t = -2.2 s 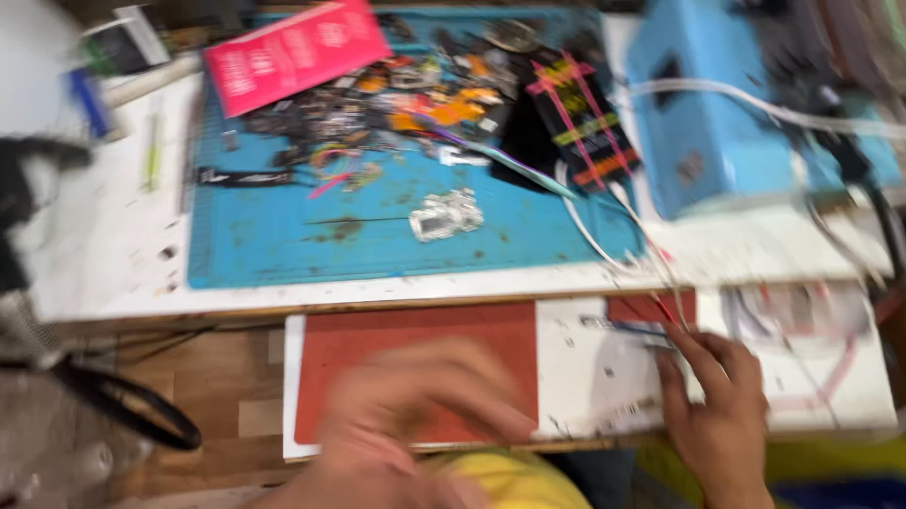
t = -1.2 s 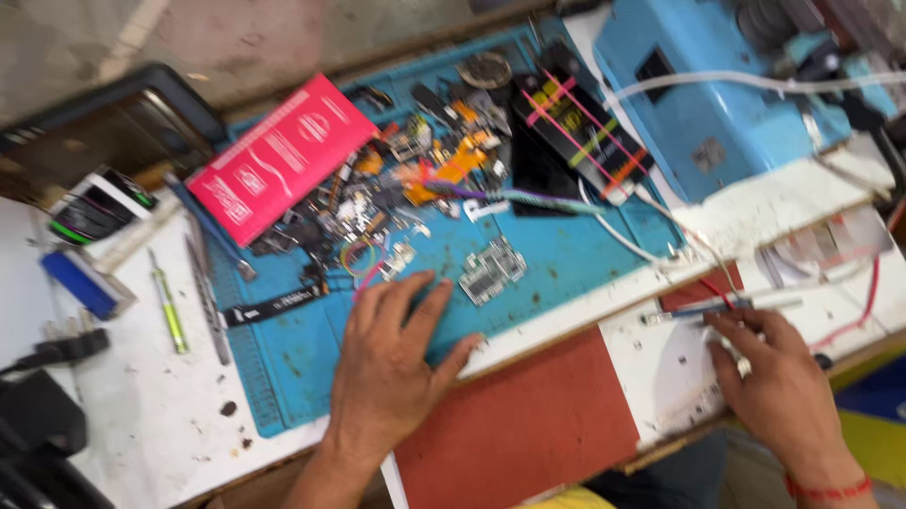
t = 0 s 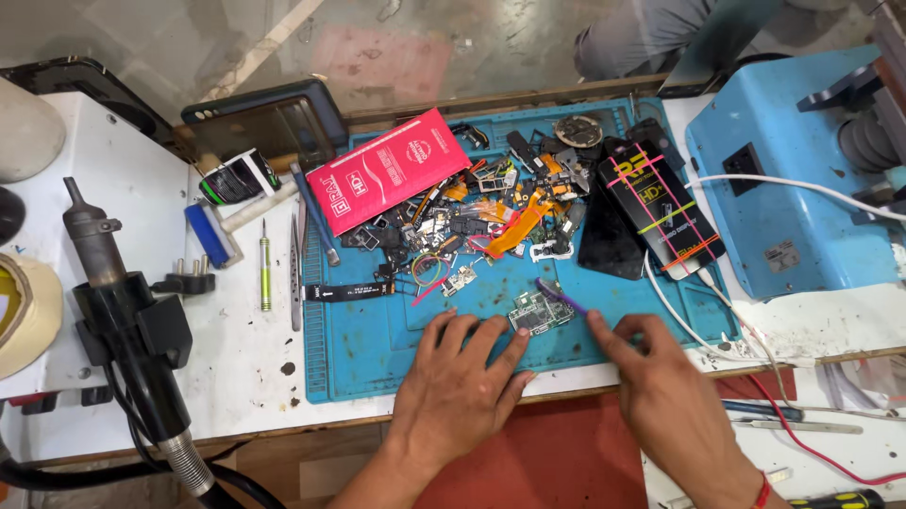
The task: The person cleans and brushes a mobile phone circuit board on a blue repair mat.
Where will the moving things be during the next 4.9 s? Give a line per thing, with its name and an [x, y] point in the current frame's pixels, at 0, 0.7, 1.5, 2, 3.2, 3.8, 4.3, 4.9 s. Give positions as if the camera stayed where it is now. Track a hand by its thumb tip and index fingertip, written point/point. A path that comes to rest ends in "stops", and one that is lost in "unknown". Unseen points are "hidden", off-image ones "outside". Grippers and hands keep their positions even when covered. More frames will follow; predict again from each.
purple and teal toothbrush: [575, 305] [562, 335] [568, 314] [533, 327] [544, 345] [541, 332] [544, 355] [559, 305]
left hand: [528, 379]/[522, 334] [529, 372]/[518, 329] [524, 390]/[514, 348] [588, 354]/[545, 340] [536, 401]/[516, 334] [537, 392]/[518, 334] [534, 355]/[513, 301] [528, 354]/[509, 321]
right hand: [637, 392]/[583, 324] [586, 389]/[566, 342] [586, 380]/[569, 334] [556, 386]/[541, 347] [594, 403]/[567, 342] [589, 381]/[558, 332] [592, 402]/[568, 348] [598, 388]/[573, 331]

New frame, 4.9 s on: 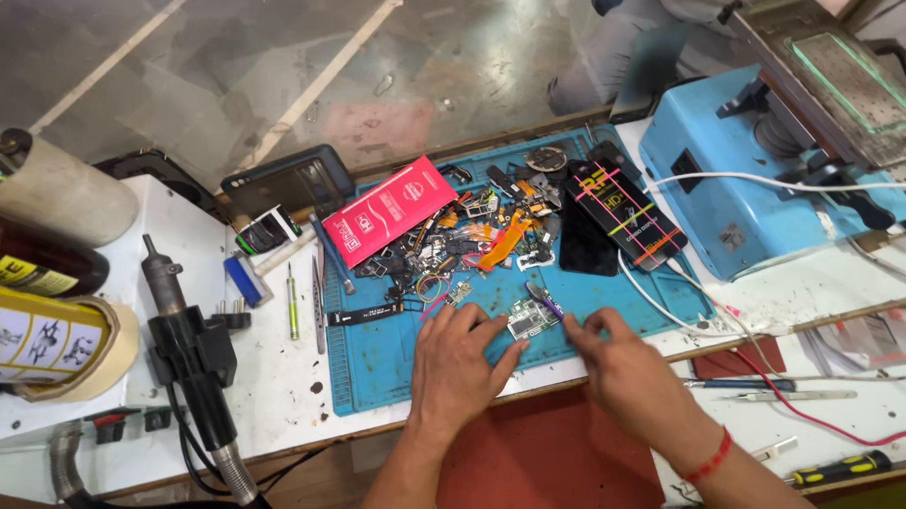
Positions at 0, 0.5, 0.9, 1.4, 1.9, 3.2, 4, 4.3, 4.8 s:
purple and teal toothbrush: [553, 310] [550, 344] [560, 312] [547, 343] [552, 333] [551, 340] [544, 329] [539, 335] [554, 347]
left hand: [526, 351]/[506, 325] [519, 373]/[510, 336] [527, 382]/[514, 345] [528, 376]/[515, 339] [532, 381]/[522, 347] [530, 371]/[519, 338] [530, 385]/[519, 349] [530, 376]/[521, 340] [530, 375]/[519, 341]
right hand: [597, 379]/[567, 330] [593, 387]/[564, 346] [597, 383]/[563, 333] [596, 379]/[566, 338] [599, 350]/[568, 318] [600, 373]/[562, 324] [604, 387]/[562, 345] [581, 382]/[551, 341] [613, 373]/[571, 330]

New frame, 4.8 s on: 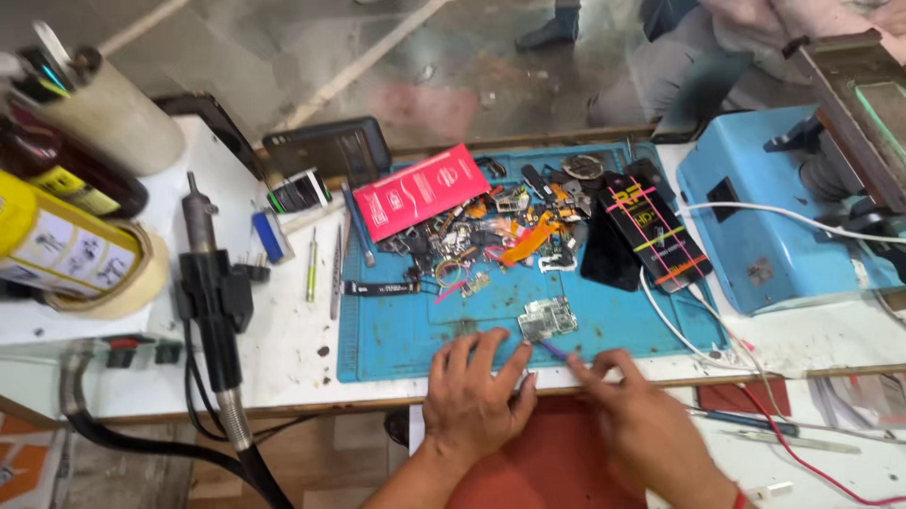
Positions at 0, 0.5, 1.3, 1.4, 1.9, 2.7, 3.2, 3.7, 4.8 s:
purple and teal toothbrush: [555, 351] [577, 313] [543, 354] [571, 316] [571, 331] [551, 348] [569, 319] [572, 309] [576, 315]
left hand: [529, 372]/[523, 338] [526, 379]/[520, 344] [526, 371]/[522, 338] [526, 375]/[521, 341] [530, 365]/[518, 314] [526, 370]/[526, 335] [522, 371]/[525, 341] stops
right hand: [609, 385]/[574, 337] [605, 367]/[576, 325] [587, 405]/[559, 353] [592, 383]/[575, 338] [596, 401]/[571, 355] [593, 391]/[572, 340] [603, 362]/[580, 318] [606, 381]/[578, 334] [605, 379]/[580, 330]

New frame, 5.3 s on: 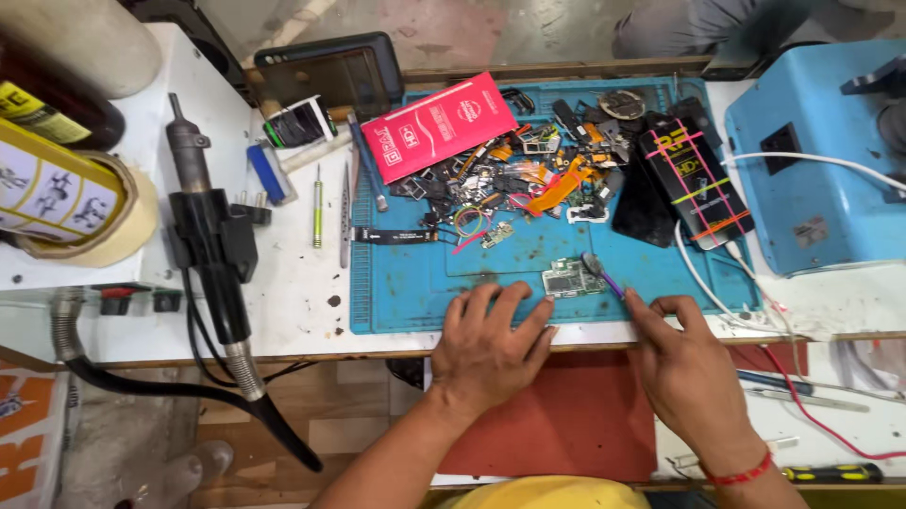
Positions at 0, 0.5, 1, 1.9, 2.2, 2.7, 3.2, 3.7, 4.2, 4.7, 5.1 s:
purple and teal toothbrush: [612, 284] [600, 291] [601, 278] [598, 287] [594, 292] [586, 297] [597, 305] [602, 273] [585, 320] [589, 306] [589, 322]
left hand: [551, 333]/[549, 303] [552, 335]/[549, 304] outside/[634, 454] [551, 398]/[540, 366] outside/[669, 465] [565, 340]/[550, 295] [566, 346]/[553, 305] [557, 345]/[548, 314] [562, 318]/[550, 274] [552, 326]/[554, 301] [549, 338]/[552, 313]
right hand: [628, 350]/[615, 301] [619, 357]/[603, 300] [623, 334]/[609, 288] [635, 354]/[616, 310] [623, 342]/[607, 303] [622, 350]/[603, 294] [617, 355]/[592, 303] [635, 345]/[604, 290] [629, 365]/[604, 309] stops

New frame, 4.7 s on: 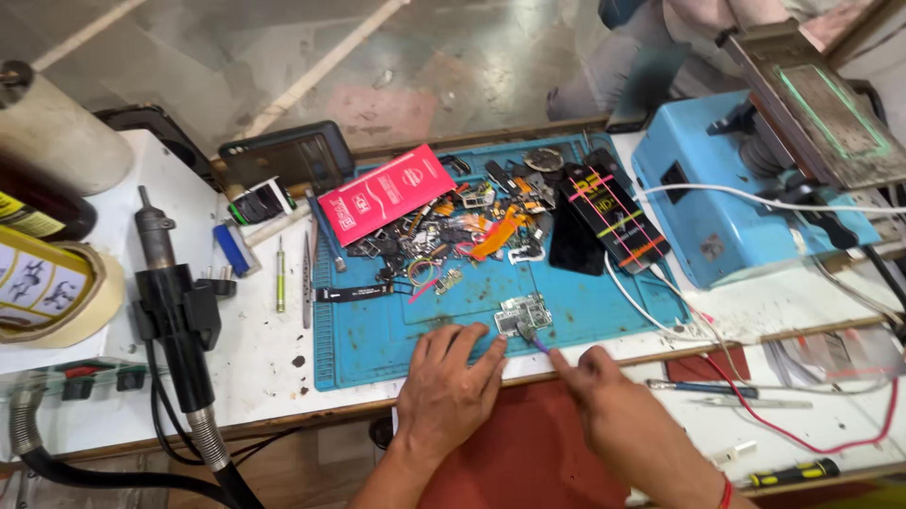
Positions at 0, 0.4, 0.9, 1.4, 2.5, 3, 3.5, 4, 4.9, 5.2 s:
purple and teal toothbrush: [539, 345] [540, 359] [529, 354] [534, 333] [538, 344] [540, 333] [519, 342] [525, 360] [532, 334] [514, 347]
phone circuit board: [522, 314] [522, 327] [521, 328] [516, 324] [521, 322] [517, 316] [512, 313] [512, 321] stops
left hand: [503, 364]/[502, 340] [503, 376]/[502, 352] [507, 376]/[503, 354] [501, 374]/[499, 352] [518, 342]/[499, 307] [514, 338]/[487, 315] [494, 351]/[490, 331] [496, 369]/[490, 348] stops
right hand: [579, 381]/[554, 338] [580, 394]/[552, 341] [570, 383]/[541, 341] [566, 398]/[540, 353] [571, 391]/[545, 335] [578, 368]/[548, 327] [574, 373]/[538, 335] [566, 390]/[533, 349] [559, 371]/[538, 337] [559, 385]/[528, 341]

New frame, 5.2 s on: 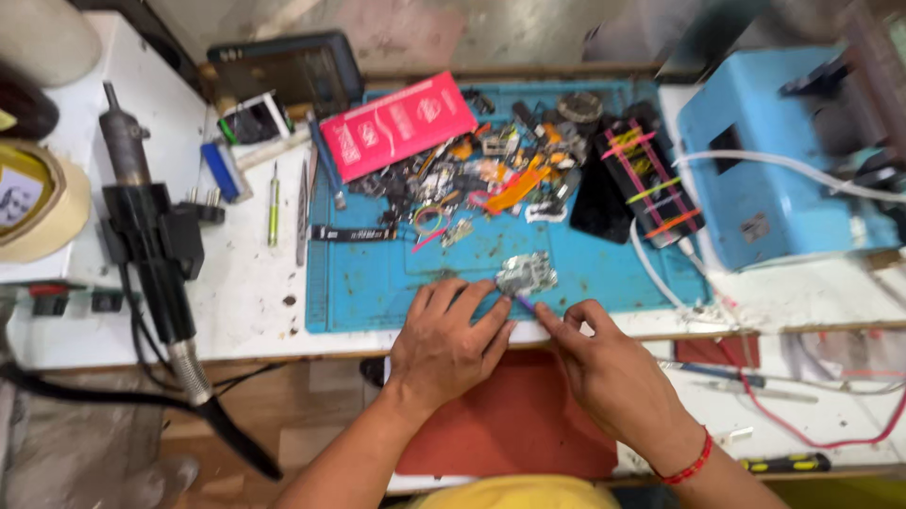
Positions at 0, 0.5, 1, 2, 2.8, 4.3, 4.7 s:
purple and teal toothbrush: [525, 301] [532, 302] [558, 279] [541, 310] [553, 288] [510, 282] [553, 275]
left hand: [509, 327]/[505, 301] [512, 321]/[507, 296] [512, 318]/[503, 299] [512, 315]/[502, 296] [513, 297]/[495, 276] [518, 342]/[505, 309] [517, 346]/[507, 314]

